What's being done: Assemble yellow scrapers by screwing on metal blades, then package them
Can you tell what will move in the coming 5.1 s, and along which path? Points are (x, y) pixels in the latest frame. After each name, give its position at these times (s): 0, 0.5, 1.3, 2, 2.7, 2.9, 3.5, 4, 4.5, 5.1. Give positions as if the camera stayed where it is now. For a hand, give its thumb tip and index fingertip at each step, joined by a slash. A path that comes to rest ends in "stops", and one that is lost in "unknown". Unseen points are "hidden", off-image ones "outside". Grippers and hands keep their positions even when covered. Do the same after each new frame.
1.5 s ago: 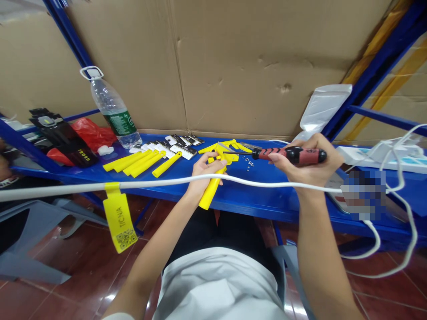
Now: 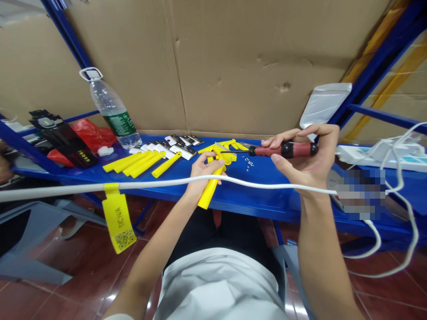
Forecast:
right hand: (266, 161)/(300, 142) (267, 153)/(293, 139) (262, 157)/(292, 135) (262, 157)/(297, 133) (262, 159)/(294, 137) (262, 158)/(293, 139) (262, 153)/(292, 137) (260, 156)/(287, 137) (258, 157)/(285, 140) (260, 158)/(290, 138)

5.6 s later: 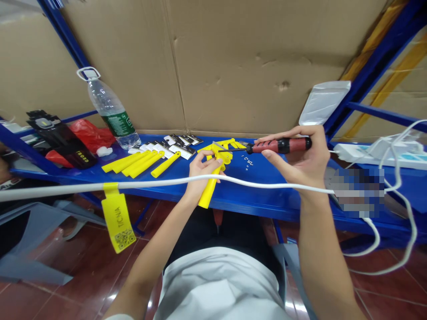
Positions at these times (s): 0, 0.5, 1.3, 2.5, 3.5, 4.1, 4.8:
red and black screwdriver: (272, 147) (272, 147) (272, 146) (266, 153) (264, 159) stops
yellow scraper with blade: (212, 179) (213, 179) (212, 179) (212, 178) (209, 172) (210, 172) (240, 149)
left hand: (227, 158)/(213, 156) (227, 159)/(213, 156) (227, 159)/(213, 156) (223, 156)/(210, 154) (218, 153)/(206, 152) (218, 150)/(211, 149) (230, 169)/(227, 157)
right hand: (256, 160)/(287, 140) (256, 158)/(282, 139) (261, 149)/(281, 139) (253, 153)/(263, 149) (264, 163)/(255, 163) (239, 164)/(238, 152) (263, 137)/(270, 134)

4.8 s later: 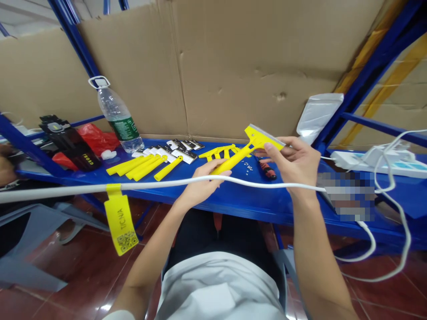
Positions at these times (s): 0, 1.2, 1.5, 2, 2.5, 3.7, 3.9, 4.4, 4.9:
yellow scraper with blade: (240, 155) (232, 158) (232, 151) (241, 158) (276, 138) (263, 143) (263, 140) (262, 142) (250, 145)
black and white packaging card: hidden hidden hidden hidden (179, 146) (212, 144) (213, 145) (218, 146) (224, 149)
left hand: (231, 174)/(229, 163) (220, 158)/(223, 160) (209, 150)/(212, 159) (226, 158)/(224, 158) (182, 150)/(177, 147) (213, 163)/(206, 145) (213, 164)/(208, 146) (213, 163)/(211, 146) (215, 167)/(217, 153)
right hand: (262, 144)/(269, 142) (256, 148)/(257, 143) (256, 149)/(259, 144) (256, 152)/(257, 147) (292, 136)/(296, 135) (283, 137)/(286, 137) (284, 137)/(288, 137) (281, 138)/(285, 137) (277, 141)/(281, 138)

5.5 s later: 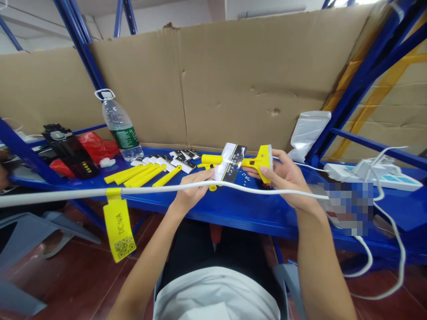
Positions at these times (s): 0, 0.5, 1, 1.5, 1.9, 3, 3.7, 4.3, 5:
yellow scraper with blade: (244, 163) (231, 170) (227, 178) (225, 182) (219, 177) (217, 191) (220, 198) (229, 185) (203, 178)
black and white packaging card: (230, 164) (237, 172) (232, 177) (243, 171) (232, 168) (232, 171) (240, 170) (248, 167) (217, 153)
left hand: (211, 178)/(217, 170) (221, 179)/(213, 167) (233, 188)/(229, 195) (229, 180)/(227, 184) (226, 172)/(221, 180) (225, 176)/(220, 187) (231, 183)/(226, 195) (235, 189)/(231, 174) (211, 162)/(212, 170)
right hand: (260, 167)/(262, 153) (254, 168)/(255, 155) (243, 173)/(244, 165) (252, 166)/(242, 160) (239, 184)/(241, 161) (245, 170)/(243, 163) (239, 177)/(236, 167) (251, 160)/(255, 157) (252, 161)/(246, 158)

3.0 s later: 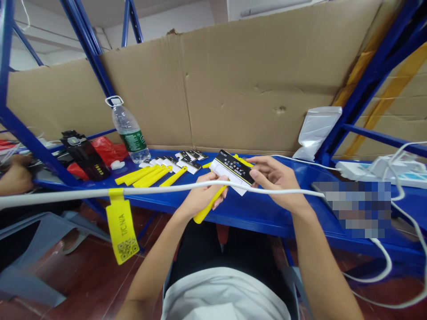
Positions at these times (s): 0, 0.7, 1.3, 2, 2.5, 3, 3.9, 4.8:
yellow scraper with blade: (220, 191) (223, 197) (232, 185) (207, 179) (185, 177) (183, 174) (176, 185) (176, 185)
black and white packaging card: (233, 171) (243, 170) (250, 167) (219, 154) (196, 157) (198, 160) (185, 166) (185, 166)
yellow scraper handle: (219, 178) (219, 178) (219, 178) (219, 178) (219, 178) (219, 178) (215, 172) (196, 173)
left hand: (229, 176)/(224, 187) (235, 183)/(231, 195) (239, 189)/(235, 174) (214, 162)/(216, 170) (195, 161)/(192, 170) (202, 166)/(196, 166) (212, 182)/(211, 170) (208, 161)/(202, 164)
right hand: (249, 170)/(246, 163) (243, 177)/(240, 167) (256, 160)/(260, 157) (256, 161)/(250, 157) (251, 167)/(249, 166) (270, 162)/(268, 167) (268, 159)/(266, 162) (253, 167)/(254, 162)

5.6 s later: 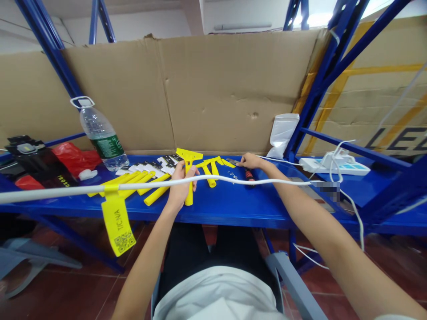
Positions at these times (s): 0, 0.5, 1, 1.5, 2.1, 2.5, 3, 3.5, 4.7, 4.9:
yellow scraper handle: (189, 175) (190, 175) (192, 178) (198, 184) (195, 195) (194, 198) (190, 191) (190, 192) (192, 195) (192, 195)
metal scraper blade: hidden (239, 161) (243, 139) (234, 141) (210, 168) (208, 174) (197, 165) (197, 165) (204, 170) (204, 171)
yellow clamp plate: (228, 164) (228, 164) (228, 164) (228, 164) (227, 163) (227, 163) (226, 162) (228, 163) (238, 135) (232, 138)
left hand: (200, 164)/(192, 167) (201, 165)/(194, 167) (205, 168)/(197, 167) (211, 174)/(204, 168) (215, 178)/(211, 181) (214, 176)/(212, 185) (203, 167)/(199, 175) (203, 167)/(199, 175) (210, 173)/(205, 182) (211, 174)/(207, 182)
right hand: (235, 168)/(244, 170) (236, 163)/(238, 160) (240, 135)/(243, 140) (230, 135)/(235, 139) (205, 167)/(211, 170) (204, 174)/(212, 175) (227, 166)/(224, 166) (230, 166)/(229, 165) (239, 130)/(242, 135) (232, 134)/(235, 137)

